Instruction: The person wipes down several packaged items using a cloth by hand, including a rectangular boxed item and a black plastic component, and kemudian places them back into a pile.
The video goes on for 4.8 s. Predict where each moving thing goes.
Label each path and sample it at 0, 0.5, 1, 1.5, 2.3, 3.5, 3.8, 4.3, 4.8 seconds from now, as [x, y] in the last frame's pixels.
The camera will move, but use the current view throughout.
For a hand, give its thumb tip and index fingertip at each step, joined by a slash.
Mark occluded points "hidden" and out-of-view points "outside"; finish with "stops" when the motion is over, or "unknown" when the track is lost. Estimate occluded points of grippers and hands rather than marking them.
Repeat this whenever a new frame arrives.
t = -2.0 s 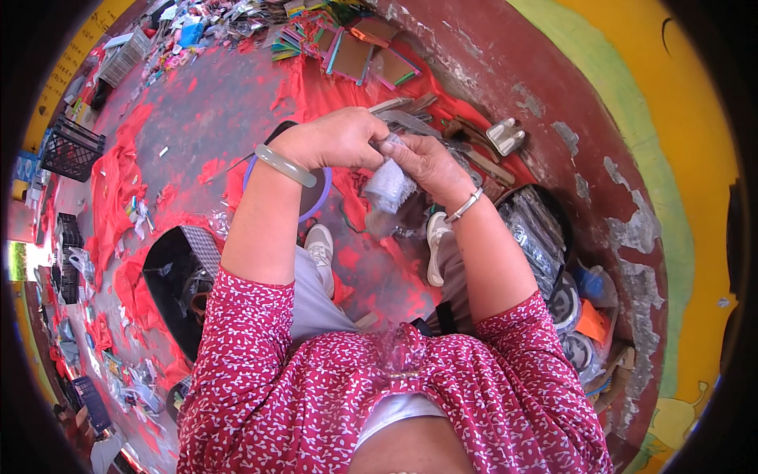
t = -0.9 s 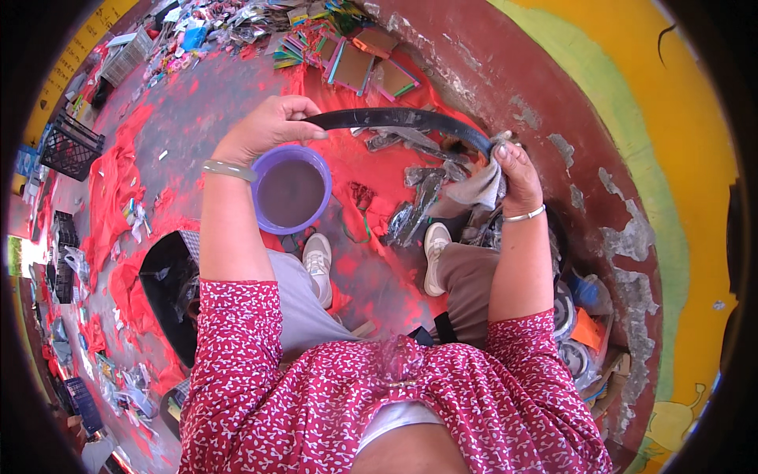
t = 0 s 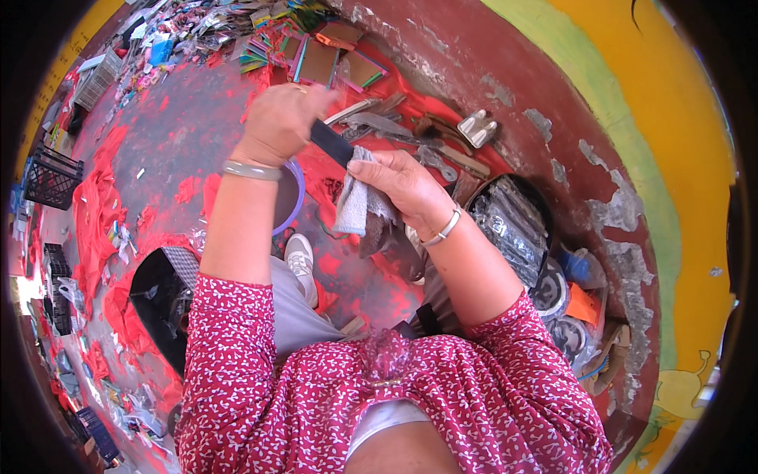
gray wiping cloth: [358, 199] [421, 241] [415, 158] [362, 175] [362, 163] [461, 118] [468, 108] [431, 155] [415, 114]
black and gray belt with round buckle: [333, 143] [338, 142] [426, 97] [348, 106] [401, 182] [363, 135] [394, 133] [403, 136] [398, 145]
left hand: [326, 103]/[324, 98] [263, 65]/[261, 71] [381, 90]/[389, 101] [336, 65]/[359, 75] [312, 82]/[295, 110] [368, 132]/[372, 112] [393, 146]/[398, 113] [408, 141]/[413, 140] [402, 157]/[413, 144]
right hand: [353, 163]/[348, 179] [419, 210]/[417, 225] [441, 122]/[424, 129] [370, 136]/[357, 156] [382, 142]/[374, 154] [508, 112]/[496, 96] [482, 115]/[486, 87] [427, 123]/[430, 108] [416, 137]/[417, 107]

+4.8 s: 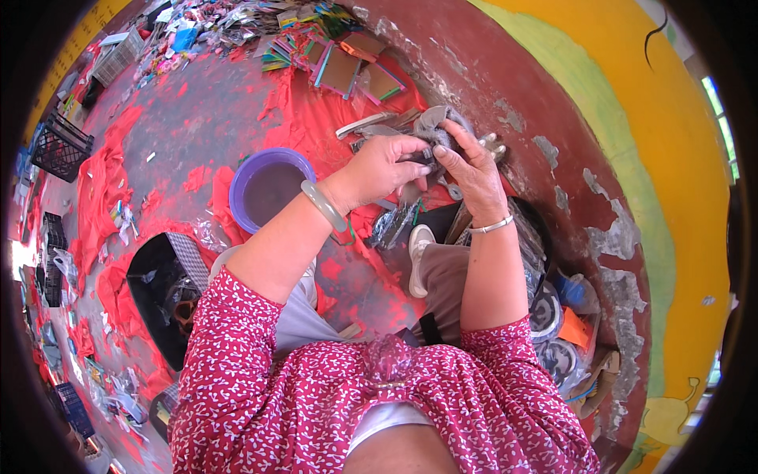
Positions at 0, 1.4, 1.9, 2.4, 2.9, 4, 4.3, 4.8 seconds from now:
gray wiping cloth: [439, 130] [442, 120] [444, 166] [444, 148] [436, 170] [430, 176] [446, 173] [434, 149]
black and gray belt with round buckle: [420, 158] [375, 199] [378, 212] [367, 203] [352, 232] [361, 197] [371, 198] [394, 157]
left hand: [424, 169]/[434, 158] [413, 138]/[425, 146] [430, 165]/[435, 173] [418, 149]/[424, 157] [427, 164]/[429, 170] [414, 161]/[418, 168] [416, 168]/[421, 178] [381, 115]/[396, 112]
right hand: [438, 152]/[441, 124] [444, 143]/[453, 115] [470, 127]/[457, 125] [454, 136]/[459, 109] [472, 126]/[454, 127] [434, 136]/[436, 140] [474, 122]/[457, 124] [453, 125]/[446, 113]

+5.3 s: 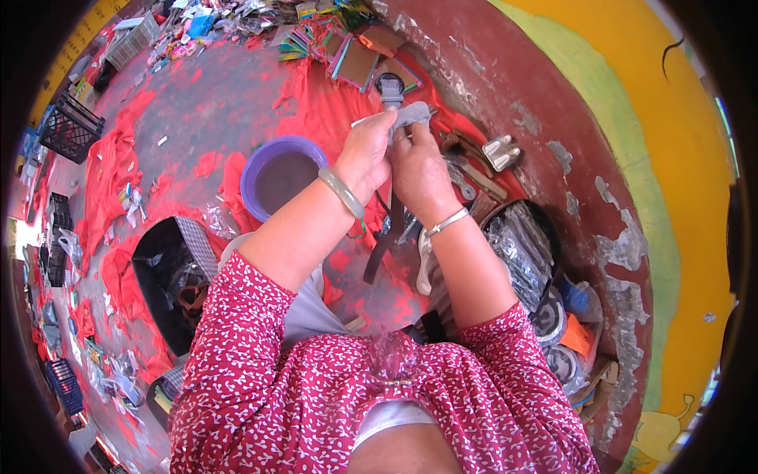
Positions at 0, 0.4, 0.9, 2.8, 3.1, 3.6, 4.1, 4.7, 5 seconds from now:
gray wiping cloth: [411, 117] [373, 128] [427, 168] hidden hidden hidden hidden hidden hidden
black and gray belt with round buckle: [392, 196] [347, 89] [360, 144] [353, 125] [327, 108] [393, 120] [391, 128] [410, 103] [426, 116]
left hand: [392, 106]/[413, 110] [329, 66]/[352, 67] [323, 73]/[347, 74] [343, 53]/[363, 49] [283, 50]/[296, 39] [356, 87]/[365, 75] [339, 88]/[346, 81] [362, 85]/[374, 76] [390, 99]/[399, 94]
right hand: [397, 148]/[398, 131] [383, 190]/[375, 180] [447, 161]/[446, 149] [452, 171]/[445, 158] [358, 183]/[357, 172] [432, 136]/[437, 109] [437, 152]/[435, 142] [427, 150]/[426, 154] [444, 152]/[436, 149]

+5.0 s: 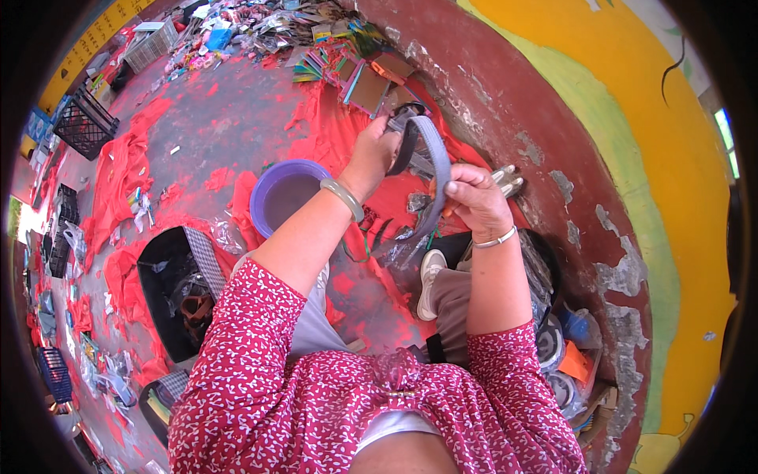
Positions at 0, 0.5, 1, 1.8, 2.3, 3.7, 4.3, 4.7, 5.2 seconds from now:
black and gray belt with round buckle: [434, 148] [369, 186] [391, 171] [407, 210] [399, 225] [396, 181] [375, 155] [317, 149] [313, 162]
left hand: [400, 130]/[408, 125] [359, 107]/[373, 111] [400, 122]/[420, 128] [439, 181]/[458, 197] [432, 207]/[441, 211] [413, 137]/[411, 122] [353, 93]/[375, 102] [249, 94]/[268, 92] [277, 85]/[291, 93]
right hand: [448, 183]/[441, 181] [432, 206]/[422, 201] [414, 185]/[404, 170] [451, 169]/[453, 139] [487, 157]/[487, 141] [415, 160]/[411, 138] [414, 186]/[401, 154] [387, 219]/[366, 195] [413, 207]/[380, 194]

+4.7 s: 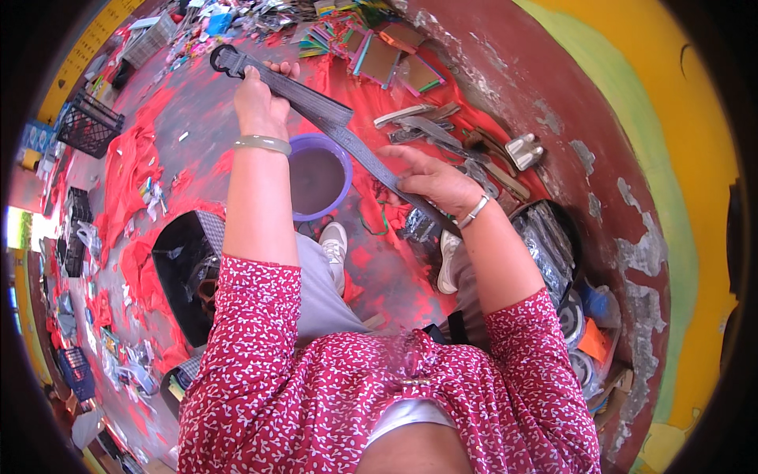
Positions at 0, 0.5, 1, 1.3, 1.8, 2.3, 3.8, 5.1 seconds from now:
black and gray belt with round buckle: [326, 118] [316, 133] [403, 134] [400, 138] [414, 142] [477, 128] [553, 214] [564, 222]
left hand: [249, 69]/[270, 65] [278, 58]/[294, 64] [398, 93]/[410, 99] [394, 98]/[404, 105] [416, 102]/[419, 116] [446, 115]/[459, 107] [441, 190]/[439, 195] [431, 192]/[430, 198]
right hand: [404, 188]/[380, 164] [431, 175]/[395, 161] [407, 145]/[409, 159] [410, 140]/[415, 153] [415, 141]/[420, 153] [457, 143]/[452, 132] [552, 231]/[554, 219] [536, 213]/[541, 214]

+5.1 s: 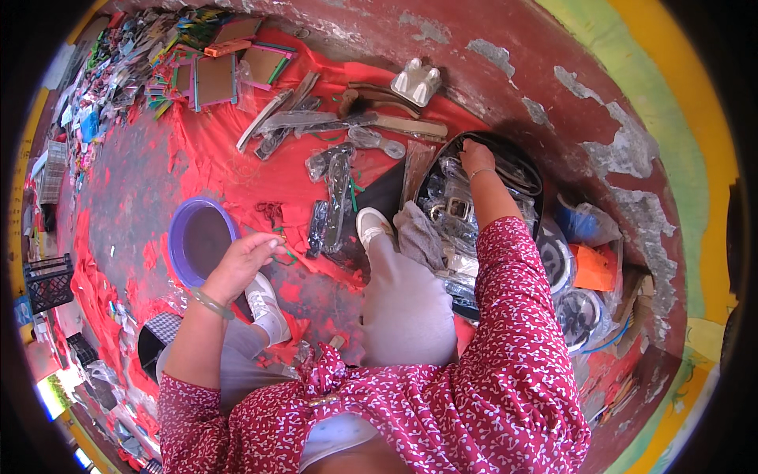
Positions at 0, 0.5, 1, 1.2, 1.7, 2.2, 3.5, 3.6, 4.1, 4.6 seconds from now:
long black belt in clear plastic wrap: [339, 196] [339, 196] [339, 196] [339, 196] [342, 194] [298, 169] [101, 262] [104, 263] [144, 271] [123, 311]
left hand: [272, 241]/[283, 241] [268, 249]/[279, 249] [178, 256]/[194, 239] [185, 241]/[195, 234] [180, 280]/[190, 268] [185, 251]/[196, 246] [73, 266]/[74, 232] [73, 266]/[73, 229] [119, 239]/[124, 228] [110, 285]/[120, 259]
right hand: [460, 153]/[468, 150] [523, 174]/[530, 159] [394, 106]/[401, 105] [327, 126]/[332, 122] [343, 224]/[348, 226] [311, 170]/[302, 167] [206, 257]/[167, 222] [206, 266]/[173, 210] [159, 261]/[169, 232] [329, 212]/[349, 212]

